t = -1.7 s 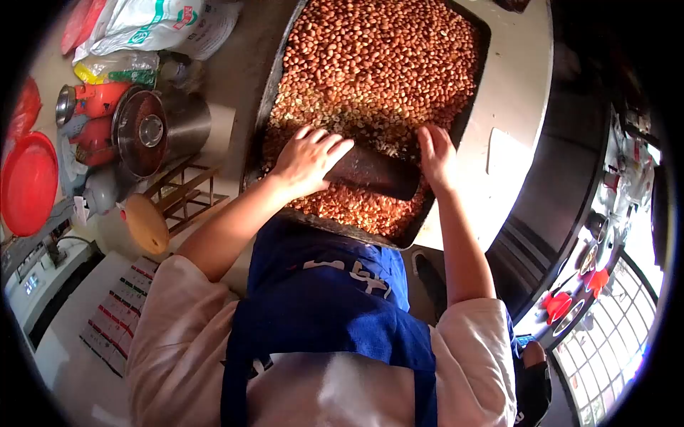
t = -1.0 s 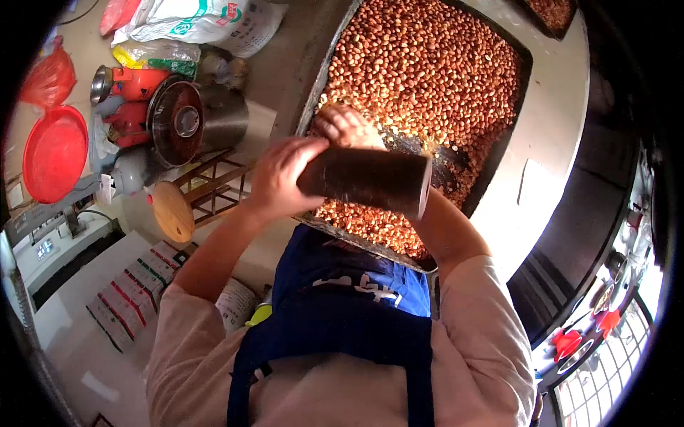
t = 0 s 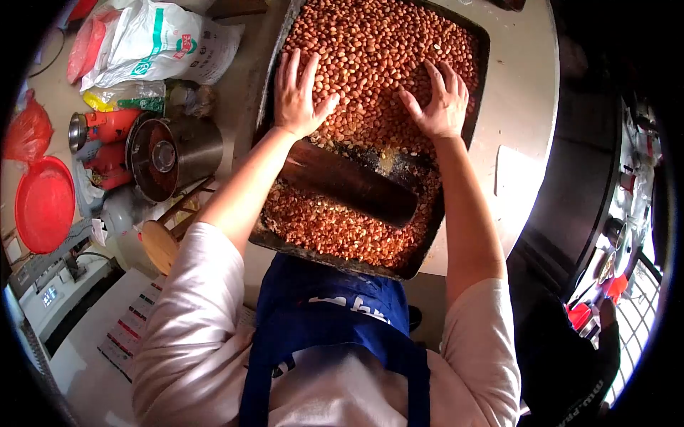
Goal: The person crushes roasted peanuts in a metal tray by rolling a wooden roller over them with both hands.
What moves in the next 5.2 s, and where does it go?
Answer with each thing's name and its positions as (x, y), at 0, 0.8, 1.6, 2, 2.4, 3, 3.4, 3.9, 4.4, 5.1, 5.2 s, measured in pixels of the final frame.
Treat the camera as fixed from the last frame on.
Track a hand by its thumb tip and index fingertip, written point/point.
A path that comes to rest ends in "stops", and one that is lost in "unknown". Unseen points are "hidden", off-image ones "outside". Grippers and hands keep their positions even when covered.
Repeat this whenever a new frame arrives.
dark wooden roller: (347, 183) (345, 210) (337, 156) (330, 189) (326, 156) (374, 184) (385, 151) (389, 135) (366, 159) (319, 146) (323, 172)
roasted peanuts: (366, 117) (359, 127) (357, 138) stops
left hand: (337, 93)/(316, 52) (343, 172)/(325, 113) (334, 144)/(313, 86) (308, 223)/(306, 177) (332, 162)/(313, 99) (367, 213)/(361, 163) (385, 143)/(364, 89) (385, 105)/(353, 53) (342, 178)/(354, 131) (313, 162)/(297, 107) (305, 213)/(294, 166)
right hand: (400, 92)/(430, 60) (371, 162)/(401, 117) (363, 128)/(395, 94) (338, 204)/(363, 173) (340, 141)/(386, 121) (380, 199)/(412, 164) (394, 128)/(427, 92) (405, 98)/(429, 81) (393, 179)/(395, 136) (332, 153)/(361, 112) (334, 207)/(348, 169)

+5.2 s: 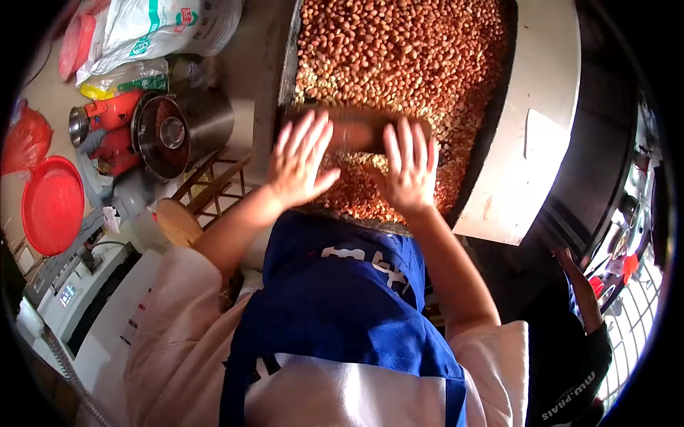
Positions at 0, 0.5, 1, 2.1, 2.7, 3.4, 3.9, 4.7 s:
dark wooden roller: (356, 129) (352, 86) (355, 141) (360, 86) (417, 144) (421, 139) (428, 125) (423, 141)
left hand: (340, 172)/(328, 123) (359, 92)/(326, 28) (321, 161)/(330, 139) (369, 78)/(340, 19) (399, 177)/(404, 134) (402, 178)/(405, 130) (419, 164)/(415, 109) (405, 196)/(409, 147)
right hand: (370, 165)/(387, 125) (370, 66)/(408, 39) (374, 174)/(385, 139) (376, 65)/(420, 41) (428, 172)/(457, 143) (435, 160)/(460, 136) (446, 138)/(467, 114) (434, 175)/(462, 143)

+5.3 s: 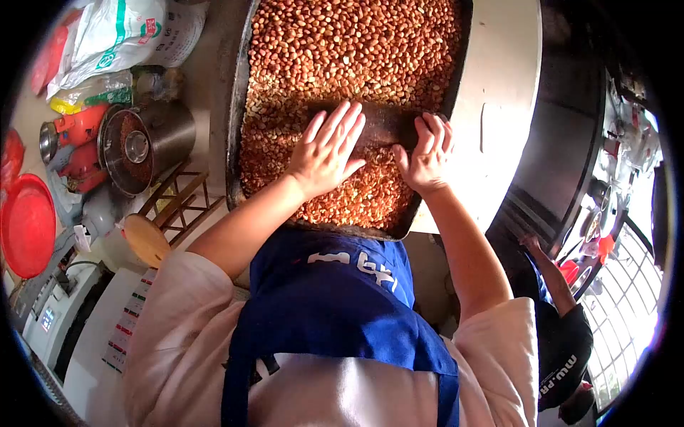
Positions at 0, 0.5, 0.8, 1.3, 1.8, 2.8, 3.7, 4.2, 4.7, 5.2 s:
dark wooden roller: (377, 125) (380, 115) (341, 103) (304, 61) (303, 71) (325, 102) (311, 94) (313, 102) (319, 102) (341, 88)
left hand: (366, 165)/(358, 115) (369, 152)/(364, 96) (314, 122)/(330, 72) (290, 29)/outside (289, 36)/outside (299, 124)/(303, 73) (296, 100)/(278, 52) (304, 123)/(288, 69) (314, 132)/(300, 64) (343, 94)/(318, 40)
right hand: (396, 139)/(419, 112) (386, 134)/(417, 92) (378, 126)/(386, 81) (328, 18)/outside (316, 38)/outside (354, 128)/(362, 81) (321, 99)/(345, 57) (335, 101)/(358, 82) (330, 121)/(359, 80) (352, 83)/(373, 45)

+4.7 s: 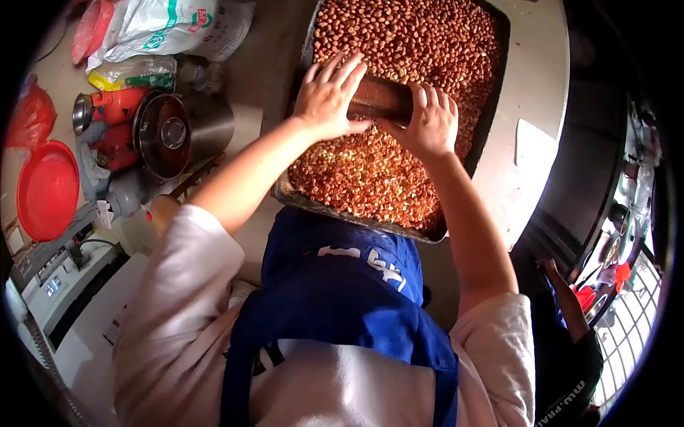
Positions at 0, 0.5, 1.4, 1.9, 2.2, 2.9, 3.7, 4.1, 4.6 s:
dark wooden roller: (377, 98) (399, 87) (413, 99) (435, 107) (436, 82) (435, 110) (378, 47) (365, 113) (367, 69)
left hand: (369, 126)/(363, 61) (401, 92)/(382, 42) (401, 126)/(404, 74) (426, 126)/(429, 82) (452, 62)/(426, 8) (435, 133)/(432, 85) (364, 11)/outside (338, 150)/(326, 102) (370, 63)/(343, 11)
right hand: (386, 116)/(415, 82) (408, 85)/(428, 53) (412, 111)/(442, 80) (445, 117)/(461, 98) (452, 60)/(476, 58) (443, 116)/(466, 97) (391, 11)/outside (374, 156)/(389, 115) (388, 55)/(420, 35)

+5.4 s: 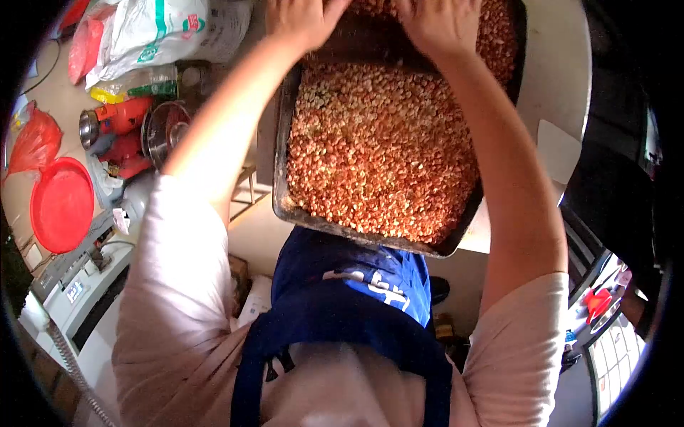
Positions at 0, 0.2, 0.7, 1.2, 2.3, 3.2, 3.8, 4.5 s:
dark wooden roller: (370, 42) (365, 72) (375, 56) (387, 59) (439, 114) (439, 111) (439, 113) (446, 92)
left hand: outside (361, 52)/outside (367, 29)/outside (382, 42)/outside (433, 139)/(430, 85) (414, 148)/(420, 101) (424, 162)/(423, 104) (437, 100)/(433, 46)
right hand: outside (392, 46)/(421, 28) (415, 23)/(442, 8) (410, 28)/(437, 12) (456, 123)/(476, 97) (447, 145)/(477, 111) (442, 141)/(477, 110) (459, 88)/(486, 66)

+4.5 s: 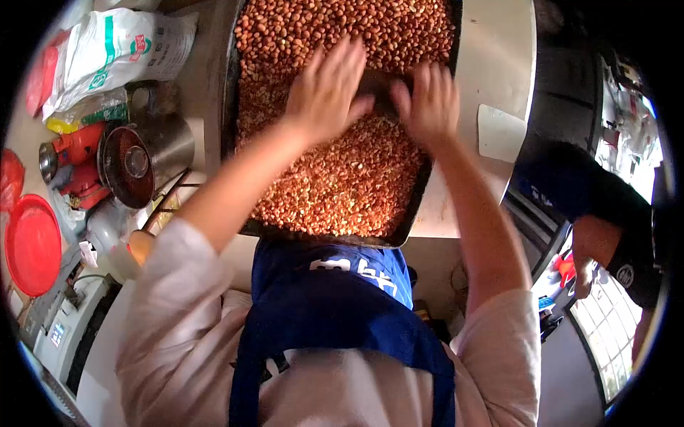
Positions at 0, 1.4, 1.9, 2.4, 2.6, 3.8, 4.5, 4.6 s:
dark wooden roller: (377, 94) (301, 105) (318, 86) (330, 103) (342, 105) (267, 170) (317, 104) (321, 105)
roasted peanuts: (340, 107) (340, 107) (340, 107) (340, 107) (340, 107) (339, 85) (343, 72) (348, 71)
left hand: (368, 103)/(362, 51) (293, 140)/(274, 87) (318, 102)/(294, 34) (318, 130)/(316, 70) (305, 139)/(314, 81) (264, 209)/(232, 173) (288, 134)/(283, 82) (298, 141)/(287, 87)
right hand: (391, 88)/(417, 63) (317, 127)/(336, 83) (338, 75)/(365, 60) (338, 124)/(365, 74) (383, 90)/(390, 68) (298, 173)/(281, 156) (309, 203)/(291, 185) (332, 195)/(314, 178)

